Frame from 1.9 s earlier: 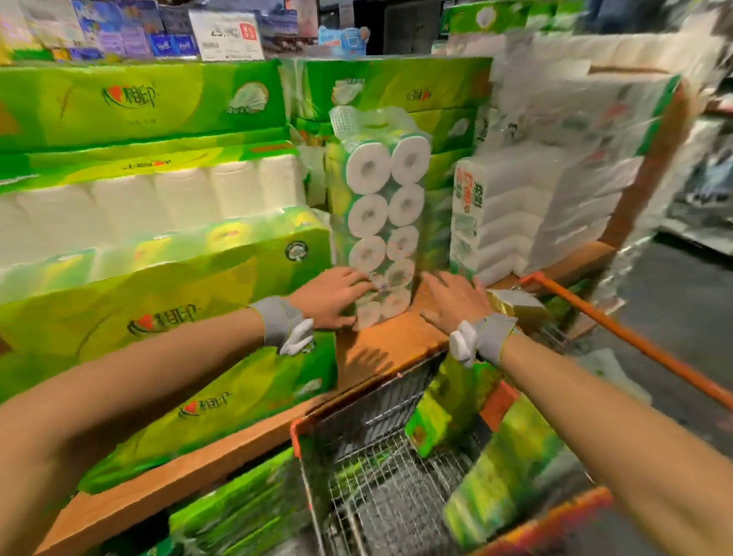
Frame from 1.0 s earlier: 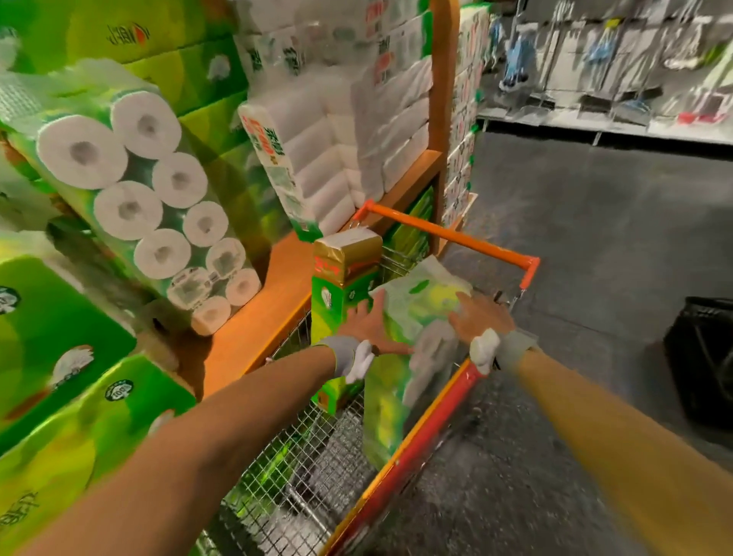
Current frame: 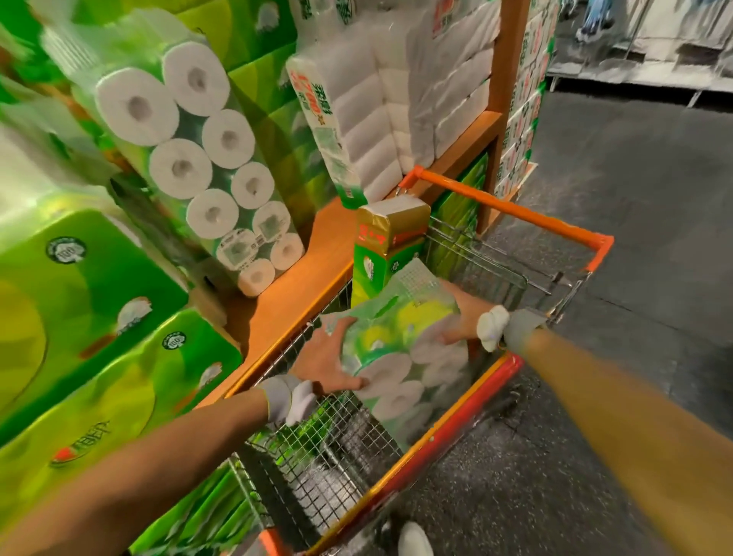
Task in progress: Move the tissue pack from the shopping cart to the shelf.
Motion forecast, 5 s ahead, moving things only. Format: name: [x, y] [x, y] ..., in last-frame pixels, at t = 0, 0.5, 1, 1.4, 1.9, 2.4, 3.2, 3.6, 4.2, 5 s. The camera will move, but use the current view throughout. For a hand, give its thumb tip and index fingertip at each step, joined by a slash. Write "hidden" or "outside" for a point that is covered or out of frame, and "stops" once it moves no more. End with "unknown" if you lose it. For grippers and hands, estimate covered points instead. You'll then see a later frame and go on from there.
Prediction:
green and clear ten-roll tissue pack: [403, 355] [389, 362] [370, 390] [351, 403] [322, 424] [329, 424] [324, 417] [294, 379] [91, 322] outside
left hand: [375, 383]/[354, 319] [354, 340]/[335, 297] [384, 355]/[385, 293] [325, 388]/[337, 323] [265, 429]/[279, 357] [296, 401]/[306, 363] [266, 421]/[300, 361] [193, 425]/[228, 337] outside unknown
right hand: [441, 341]/[441, 280] [419, 324]/[400, 288] [416, 367]/[408, 321] [392, 390]/[368, 324] [338, 426]/[309, 356] [332, 423]/[315, 357] [366, 421]/[336, 357] [327, 387]/[289, 319] [101, 338]/outside outside

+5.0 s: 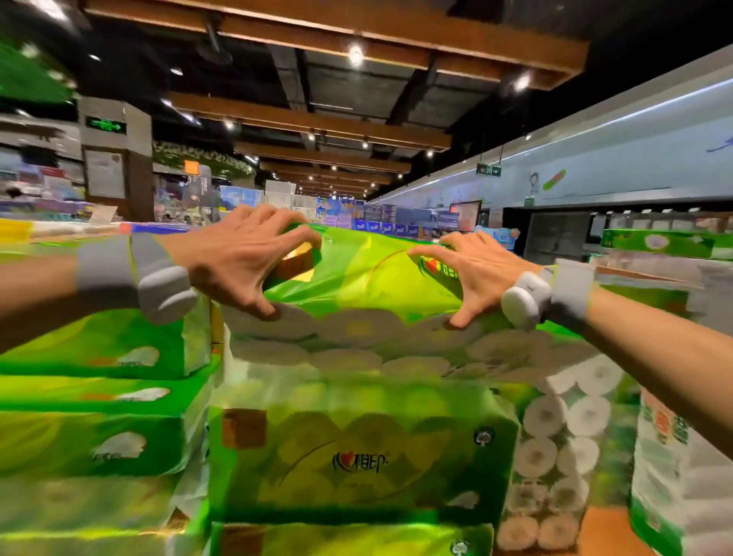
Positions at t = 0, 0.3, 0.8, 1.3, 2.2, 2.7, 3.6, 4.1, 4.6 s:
green and clear ten-roll tissue pack: [384, 304] [375, 264] [365, 269] [366, 285] [373, 269] [374, 272] [380, 273] [376, 274] [378, 267]
left hand: [284, 316]/[317, 242] [268, 305]/[293, 238] [272, 297]/[290, 241] [263, 317]/[288, 254] [275, 271]/[295, 226] [280, 252]/[289, 217] [281, 281]/[257, 272] [278, 280]/[262, 272] [270, 274]/[257, 268]
right hand: [442, 327]/[409, 246] [415, 303]/[386, 229] [400, 303]/[377, 236] [394, 320]/[375, 251] [417, 270]/[427, 234] [447, 268]/[469, 240] [475, 280]/[514, 281] [480, 276]/[512, 278] [493, 261]/[515, 272]

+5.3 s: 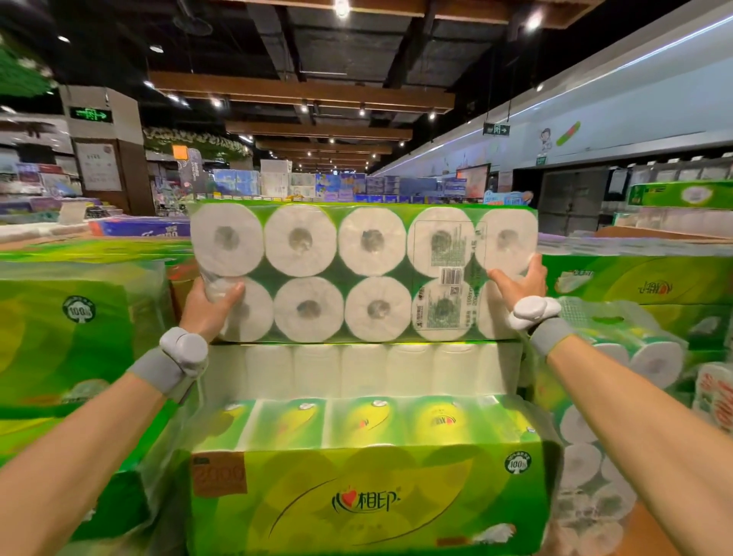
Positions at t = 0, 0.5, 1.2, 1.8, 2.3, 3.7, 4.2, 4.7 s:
green and clear ten-roll tissue pack: [364, 273] [364, 273] [355, 265] [426, 289] stops
left hand: [243, 285]/[226, 276] [244, 288]/[219, 287] [323, 349]/[307, 323] outside/[579, 555] outside outside outside outside
right hand: [486, 269]/[515, 263] [477, 283]/[525, 248] [478, 331]/[516, 285] outside outside outside outside outside

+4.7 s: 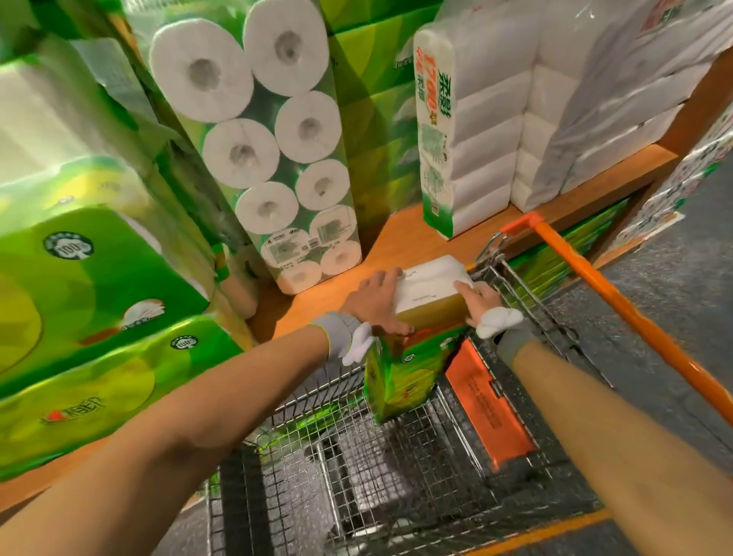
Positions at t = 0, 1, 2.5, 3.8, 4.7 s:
green tissue pack with gold end: [415, 338] [382, 374] [227, 411] outside outside
left hand: [411, 332]/[400, 281] [374, 393]/[394, 302] [69, 418]/[77, 249] outside outside
right hand: [454, 279]/[467, 283] [414, 380]/[412, 321] [175, 407]/[175, 272] unknown

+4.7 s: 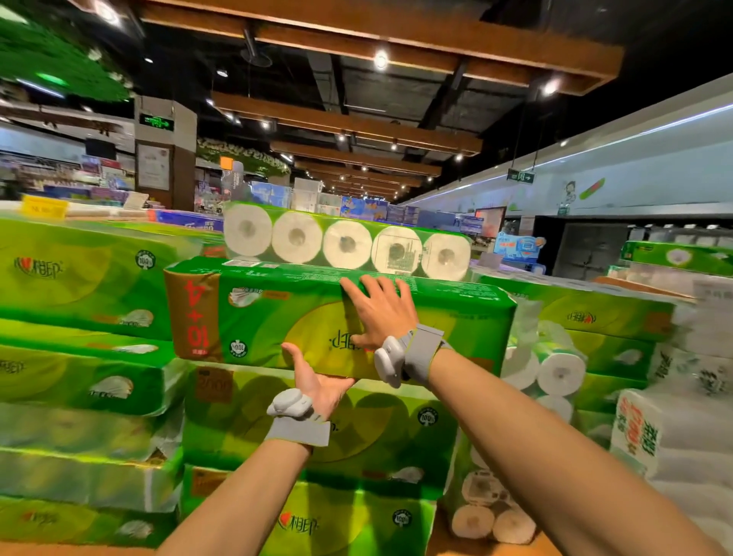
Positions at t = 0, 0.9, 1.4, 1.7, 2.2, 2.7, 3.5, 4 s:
green tissue pack with gold end: [338, 321] [348, 343] [348, 344] [346, 342] [344, 340] [331, 334] [338, 340] [337, 339]
left hand: [291, 336]/[341, 343] [351, 385]/[356, 382] [350, 383]/[347, 382] [348, 384]/[344, 383] [344, 382]/[341, 381] [300, 342]/[317, 388] [260, 323]/[250, 316] [245, 301]/[249, 285]
right hand: [351, 337]/[345, 276] [361, 355]/[354, 302] [362, 354]/[353, 303] [358, 354]/[349, 304] [346, 356]/[340, 304] [330, 346]/[327, 300] [362, 341]/[360, 302] [388, 341]/[391, 307]

